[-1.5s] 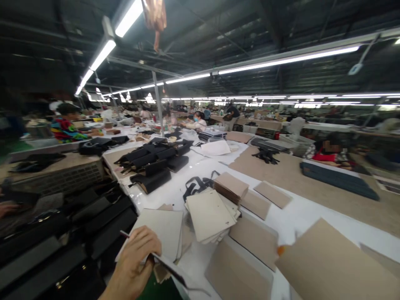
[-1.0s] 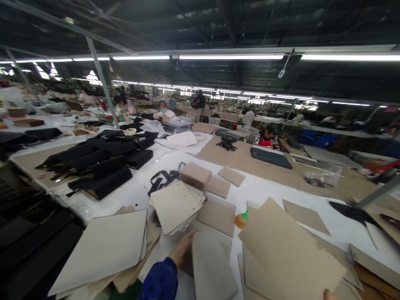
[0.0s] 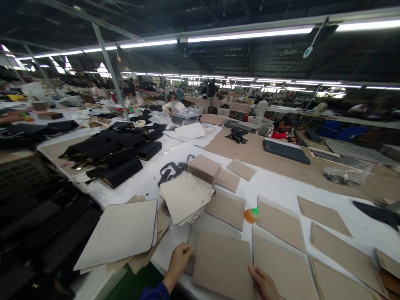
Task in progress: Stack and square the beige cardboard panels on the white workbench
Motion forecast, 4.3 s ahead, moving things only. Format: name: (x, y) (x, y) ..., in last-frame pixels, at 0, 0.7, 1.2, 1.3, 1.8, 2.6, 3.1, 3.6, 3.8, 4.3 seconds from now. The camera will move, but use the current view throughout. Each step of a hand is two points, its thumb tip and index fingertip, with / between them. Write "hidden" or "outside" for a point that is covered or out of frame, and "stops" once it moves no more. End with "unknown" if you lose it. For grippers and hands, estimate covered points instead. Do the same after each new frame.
beige cardboard panel: (223, 265) (215, 254) stops
left hand: (194, 246)/(194, 253) (195, 240)/(191, 248) (191, 243)/(190, 247) (191, 243)/(190, 247) (190, 243)/(190, 245) (189, 242)/(190, 243) (188, 240)/(188, 240) stops
right hand: (249, 265)/(246, 271) (240, 254)/(239, 261) (239, 259)/(236, 261) stops

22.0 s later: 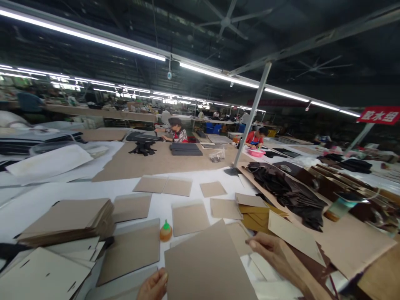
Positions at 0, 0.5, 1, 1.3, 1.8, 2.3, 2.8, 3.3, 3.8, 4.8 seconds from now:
beige cardboard panel: (209, 287) outside outside outside outside outside outside outside outside outside
right hand: (249, 240)/(248, 248) (192, 285)/(193, 284) outside outside outside outside outside outside stops

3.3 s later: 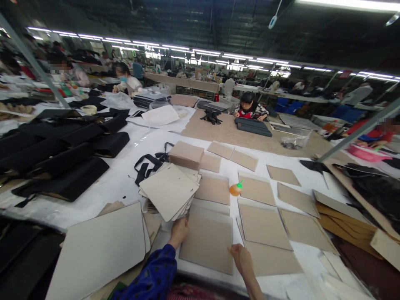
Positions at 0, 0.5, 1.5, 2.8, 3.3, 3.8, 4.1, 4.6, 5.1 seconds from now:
left hand: (187, 223)/(187, 225) (189, 222)/(187, 224) (187, 222)/(186, 223) (189, 223)/(187, 223) (189, 223)/(186, 222) (187, 223)/(190, 216) (191, 230)/(198, 224) (199, 240)/(200, 223) (194, 268)/(199, 234)

